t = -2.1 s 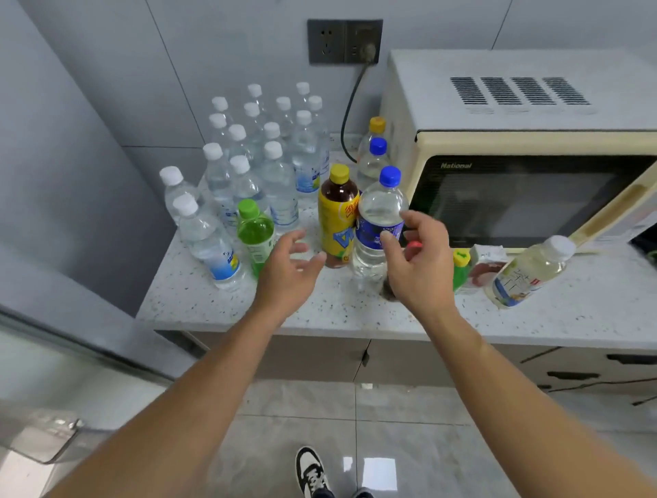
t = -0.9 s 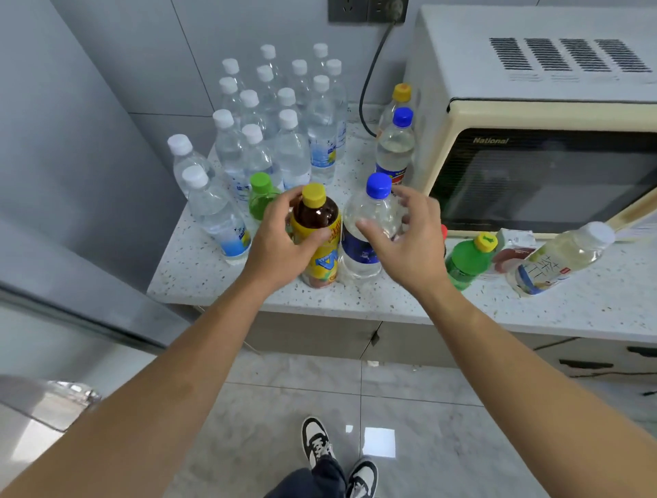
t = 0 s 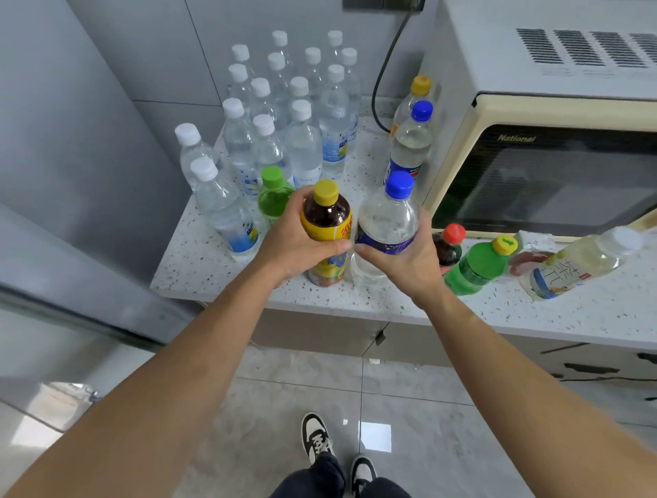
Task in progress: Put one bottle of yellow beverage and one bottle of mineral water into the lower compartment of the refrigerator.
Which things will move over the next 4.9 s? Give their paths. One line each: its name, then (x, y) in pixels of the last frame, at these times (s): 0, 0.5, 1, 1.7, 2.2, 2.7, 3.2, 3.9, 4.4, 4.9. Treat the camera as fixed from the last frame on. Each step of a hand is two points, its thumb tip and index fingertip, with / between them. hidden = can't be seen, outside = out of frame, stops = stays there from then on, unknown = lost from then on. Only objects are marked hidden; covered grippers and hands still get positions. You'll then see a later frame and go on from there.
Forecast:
yellow iced tea bottle: (326, 232) (327, 244) (312, 272) (320, 236) (267, 371) outside outside outside outside outside
clear bottle with blue cap and blue label: (385, 228) (387, 234) (397, 251) (388, 225) (365, 314) outside outside outside outside outside
left hand: (354, 242)/(325, 192) (343, 194)/(330, 195) (318, 231)/(304, 232) (348, 234)/(308, 205) (267, 345)/(248, 324) outside outside outside outside outside
right hand: (358, 248)/(400, 206) (367, 180)/(388, 198) (377, 216)/(399, 214) (361, 246)/(400, 204) (340, 335)/(367, 280) outside/(76, 484) outside outside outside outside

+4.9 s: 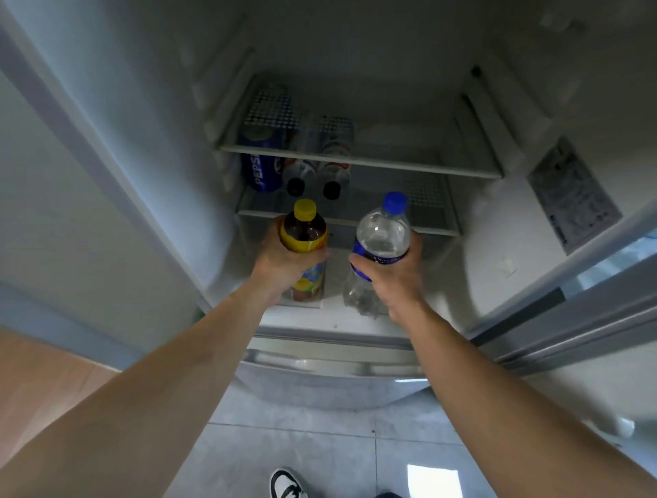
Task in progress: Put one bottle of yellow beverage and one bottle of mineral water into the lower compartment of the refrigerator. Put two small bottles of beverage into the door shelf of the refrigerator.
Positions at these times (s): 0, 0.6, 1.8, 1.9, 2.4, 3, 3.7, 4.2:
yellow iced tea bottle: (305, 252) (293, 259) (295, 361) (309, 351) (375, 215) (378, 184) (376, 153) (372, 178)
clear bottle with blue cap and blue label: (379, 252) (383, 262) (406, 375) (416, 368) (426, 255) (420, 207) (413, 175) (415, 189)
left hand: (331, 254)/(304, 225) (318, 214)/(317, 218) (282, 344)/(282, 361) (291, 338)/(292, 351) (375, 221)/(358, 226) (366, 242)/(376, 223) (364, 223)/(387, 185) (332, 305)/(350, 260)
right hand: (349, 258)/(389, 230) (384, 185)/(395, 211) (403, 365)/(400, 376) (409, 363)/(414, 369) (407, 257)/(433, 252) (403, 233)/(447, 214) (398, 205)/(442, 178) (386, 261)/(412, 231)

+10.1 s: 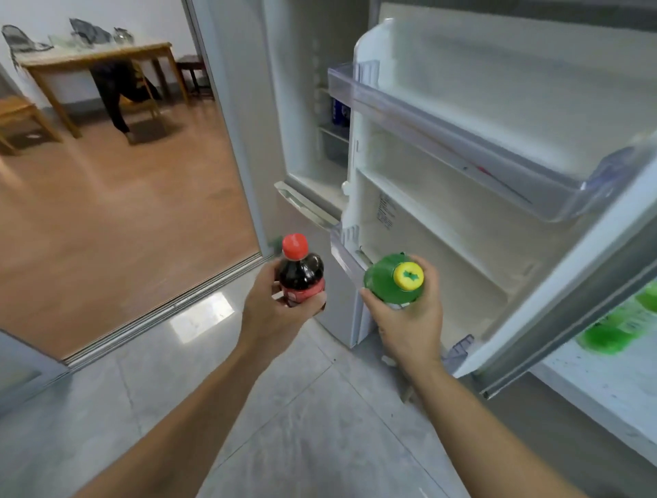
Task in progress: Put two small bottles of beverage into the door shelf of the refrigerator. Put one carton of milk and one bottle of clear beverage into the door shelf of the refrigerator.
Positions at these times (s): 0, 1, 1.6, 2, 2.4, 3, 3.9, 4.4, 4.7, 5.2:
small cola bottle with red cap: (301, 275) (360, 232) (356, 232) (350, 224) stops
small green soda bottle with yellow cap: (394, 281) (377, 240) stops
left hand: (323, 299)/(298, 262) (359, 238)/(357, 217) (353, 232)/(355, 209) (345, 231)/(344, 211) (431, 332)/(439, 330) outside outside outside outside outside
right hand: (362, 292)/(399, 262) (361, 243)/(385, 232) (356, 244)/(383, 234) (371, 252)/(391, 243) (480, 380)/(488, 420) outside outside outside outside outside

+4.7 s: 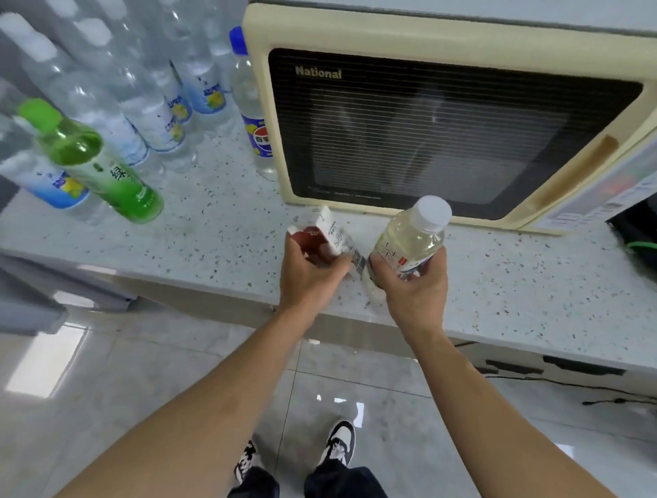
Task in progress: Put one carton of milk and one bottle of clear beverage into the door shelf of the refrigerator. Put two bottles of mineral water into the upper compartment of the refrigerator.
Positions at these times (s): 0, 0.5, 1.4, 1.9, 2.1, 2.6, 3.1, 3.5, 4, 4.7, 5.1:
small white and red milk carton: (328, 239) (79, 351) outside outside outside outside outside outside outside outside outside
pale drink bottle with wide white cap: (409, 244) (176, 291) outside outside outside outside outside outside outside outside outside
left hand: (352, 254)/(318, 233) (76, 352)/(75, 345) outside outside outside outside outside outside outside outside outside
right hand: (374, 257)/(409, 240) (135, 326)/(168, 295) outside outside outside outside outside outside outside outside outside

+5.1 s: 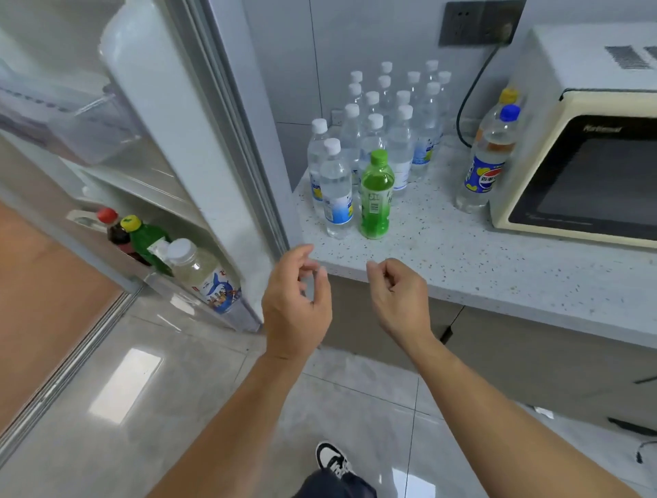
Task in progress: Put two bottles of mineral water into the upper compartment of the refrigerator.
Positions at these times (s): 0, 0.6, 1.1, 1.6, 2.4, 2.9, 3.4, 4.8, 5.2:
white-capped mineral water bottle: (336, 189) (336, 189) (334, 178) (340, 201) (348, 201) (336, 198) (337, 205) (277, 361) outside
green tea bottle with green cap: (376, 195) (376, 195) (376, 191) (392, 203) (459, 210) (465, 204) (465, 204) (465, 204) hidden
white-capped mineral water bottle: (373, 147) (373, 147) (373, 147) (373, 147) (373, 147) (373, 147) (381, 166) (342, 307) (176, 416)
left hand: (318, 268)/(309, 248) (348, 202)/(314, 189) (358, 187)/(323, 174) (364, 205)/(340, 197) (371, 206)/(350, 196) (358, 203)/(336, 193) (362, 218)/(329, 203) (323, 370)/(285, 359) outside
right hand: (372, 263)/(386, 292) (392, 202)/(410, 188) (363, 207)/(378, 179) (380, 210)/(395, 191) (435, 208)/(471, 196) (367, 149)/(397, 121) (380, 144)/(383, 143) (337, 340)/(339, 308) (171, 464)/(170, 422)

